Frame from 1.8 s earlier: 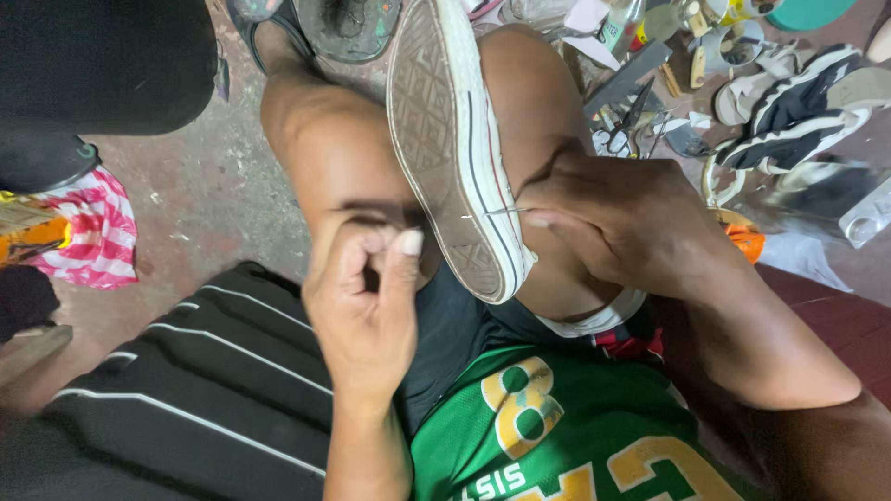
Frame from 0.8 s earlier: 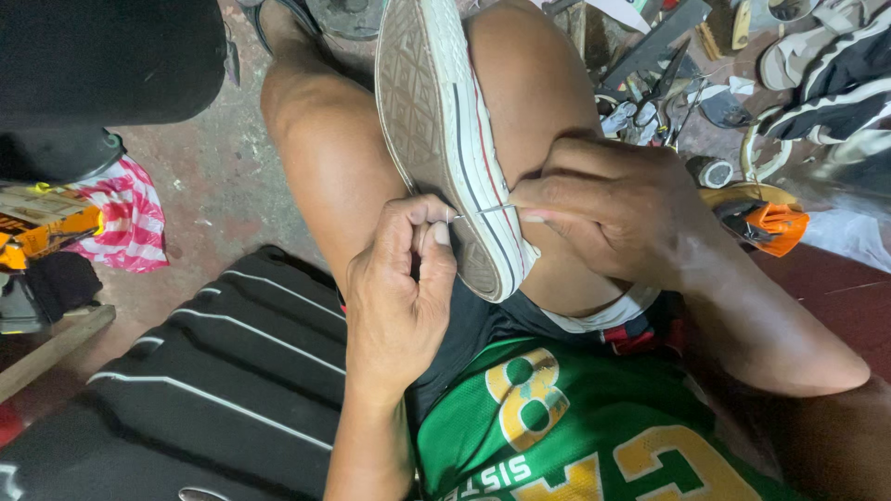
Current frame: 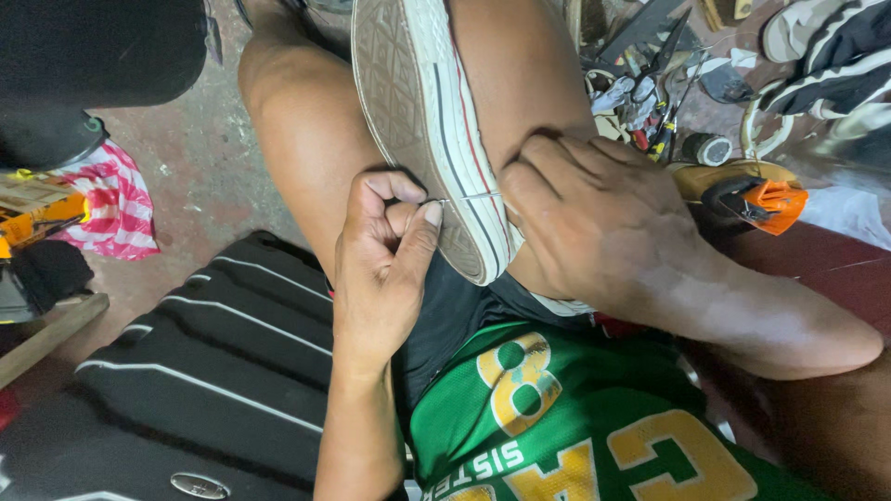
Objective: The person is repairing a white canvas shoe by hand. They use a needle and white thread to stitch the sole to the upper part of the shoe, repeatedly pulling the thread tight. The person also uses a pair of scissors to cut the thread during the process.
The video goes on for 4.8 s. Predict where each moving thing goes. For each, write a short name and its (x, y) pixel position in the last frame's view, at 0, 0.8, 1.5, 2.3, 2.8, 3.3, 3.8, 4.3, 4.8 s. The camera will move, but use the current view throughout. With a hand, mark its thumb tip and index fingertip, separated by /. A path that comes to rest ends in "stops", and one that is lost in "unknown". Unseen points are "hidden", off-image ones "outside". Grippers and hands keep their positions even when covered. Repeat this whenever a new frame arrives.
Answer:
white canvas shoe: (426, 131) (425, 132) (417, 121) (425, 120) (441, 94) (441, 94) (441, 94) (450, 100) (451, 89)
stitching awl with wooden handle: (493, 193) (507, 179) (552, 171) (597, 163) (592, 214) (588, 165) (647, 173) (573, 181) (493, 191)
white thread: (440, 202) (453, 205) (556, 129) (547, 168) (552, 202) (571, 188) (596, 170) (536, 147) (592, 108)
left hand: (434, 212)/(417, 203) (456, 215)/(428, 201) (488, 225)/(409, 196) (429, 220)/(411, 237) (548, 235)/(539, 188) (480, 212)/(486, 202) (276, 270)/(232, 225) (446, 225)/(412, 177) (468, 222)/(420, 169)
right hand: (524, 217)/(527, 196) (486, 217)/(564, 178) (733, 43)/(762, 31) (634, 179)/(611, 175) (625, 220)/(613, 223) (612, 184)/(580, 170) (722, 202)/(707, 171) (758, 27)/(728, 33) (530, 202)/(498, 178)

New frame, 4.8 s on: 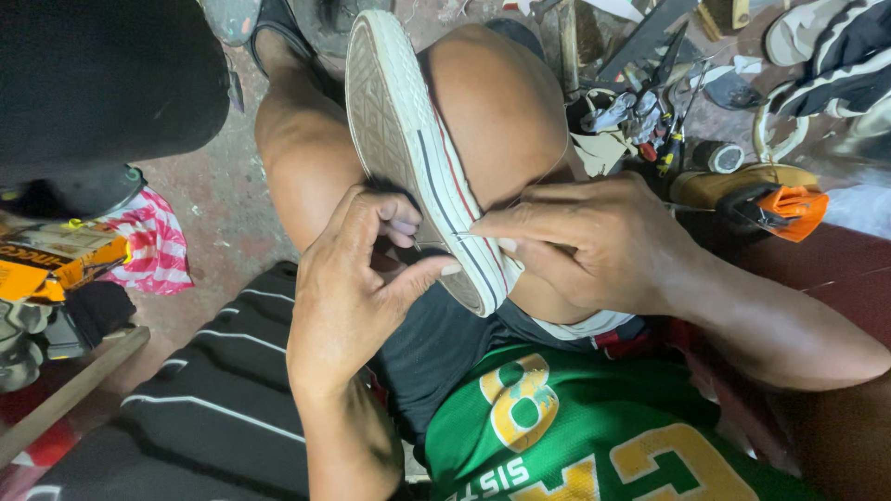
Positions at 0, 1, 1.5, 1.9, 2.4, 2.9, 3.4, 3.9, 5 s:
white canvas shoe: (415, 160) (420, 135) (406, 147) (402, 165) (384, 171) (380, 194) (442, 166) (427, 186) (420, 167)
stitching awl with wooden handle: (476, 234) (477, 222) (480, 222) (533, 202) (522, 207) (525, 199) (559, 194) (485, 228) (491, 217)
white thread: (565, 150) (560, 146) (482, 201) (420, 244) (414, 247) (426, 247) (468, 243) (437, 248) (459, 237)
left hand: (456, 263)/(405, 218) (467, 252)/(412, 210) (470, 250)/(414, 209) (469, 254)/(413, 211) (462, 253)/(410, 216) (449, 255)/(383, 208) (449, 275)/(432, 264) (393, 240)/(415, 231) (440, 242)/(421, 215)
right hand: (513, 242)/(480, 222) (543, 266)/(492, 211) (512, 229)/(488, 214) (495, 221)/(514, 209) (483, 223)/(512, 210) (480, 212)/(510, 202) (536, 202)/(544, 196) (507, 233)/(502, 221) (483, 238)/(526, 205)

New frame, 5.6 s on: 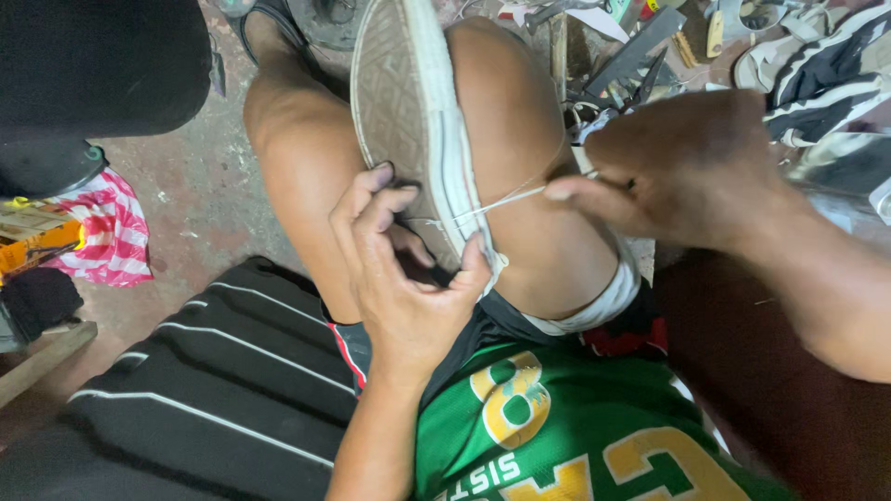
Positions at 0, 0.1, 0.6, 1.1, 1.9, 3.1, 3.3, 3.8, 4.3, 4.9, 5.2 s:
stitching awl with wooden handle: (588, 175) (574, 193) (544, 217) (512, 241) (531, 237) (505, 216) (503, 217) (501, 219) (496, 226) (562, 236) (481, 185)
white thread: (507, 199) (494, 213) (442, 225) (477, 251) (435, 219) (441, 219) (442, 220) (387, 268) (356, 230) (339, 207) (341, 203)
left hand: (479, 239)/(405, 184) (476, 241)/(395, 188) (431, 230)/(415, 205) (501, 256)/(448, 141) (504, 264)/(398, 146) (429, 225)/(414, 207) (437, 228)/(418, 215) (321, 280)/(352, 286) (281, 232)/(245, 281) (443, 230)/(409, 230) (429, 224)/(404, 252)
right hand: (548, 202)/(619, 184) (541, 212)/(608, 188) (508, 271)/(500, 203) (491, 261)/(489, 230) (563, 234)/(527, 199) (462, 253)/(454, 193) (460, 255)/(451, 197) (454, 255)/(445, 198) (454, 247)/(454, 203) (526, 300)/(520, 172) (463, 278)/(482, 166)

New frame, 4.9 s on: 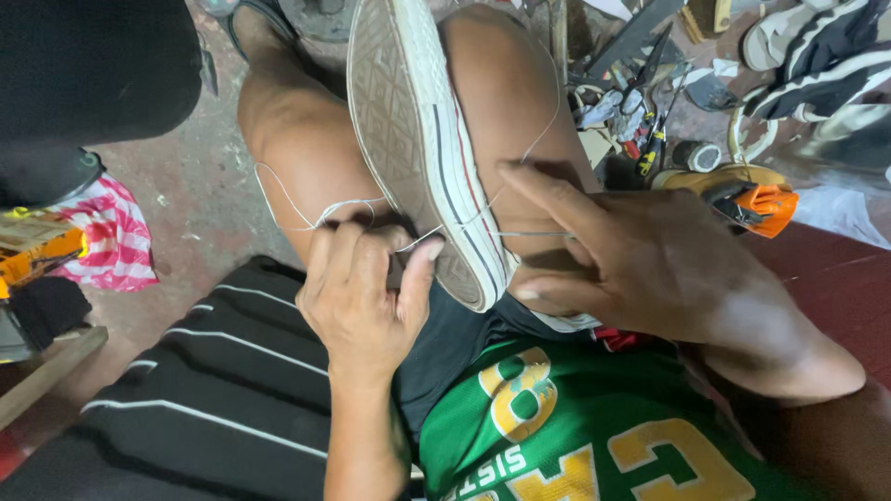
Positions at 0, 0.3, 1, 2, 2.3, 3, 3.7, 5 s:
stitching awl with wooden handle: (560, 235) (473, 186) (611, 179) (547, 163) (626, 176) (484, 223) (471, 209) (528, 188)
white thread: (329, 212) (332, 207) (505, 212) (302, 166) (408, 231) (304, 200) (301, 191) (299, 195)
left hand: (437, 232)/(401, 233) (423, 225)/(398, 255) (442, 243)/(407, 219) (448, 249)/(380, 252) (335, 241)/(333, 243) (461, 255)/(410, 204) (460, 243)/(406, 193) (467, 243)/(418, 190)
right hand: (524, 301)/(516, 169) (458, 281)/(473, 168) (562, 194)/(570, 206) (508, 187)/(528, 214) (615, 113)/(599, 141) (522, 241)/(487, 214) (519, 245)/(491, 204) (500, 207)/(498, 197)

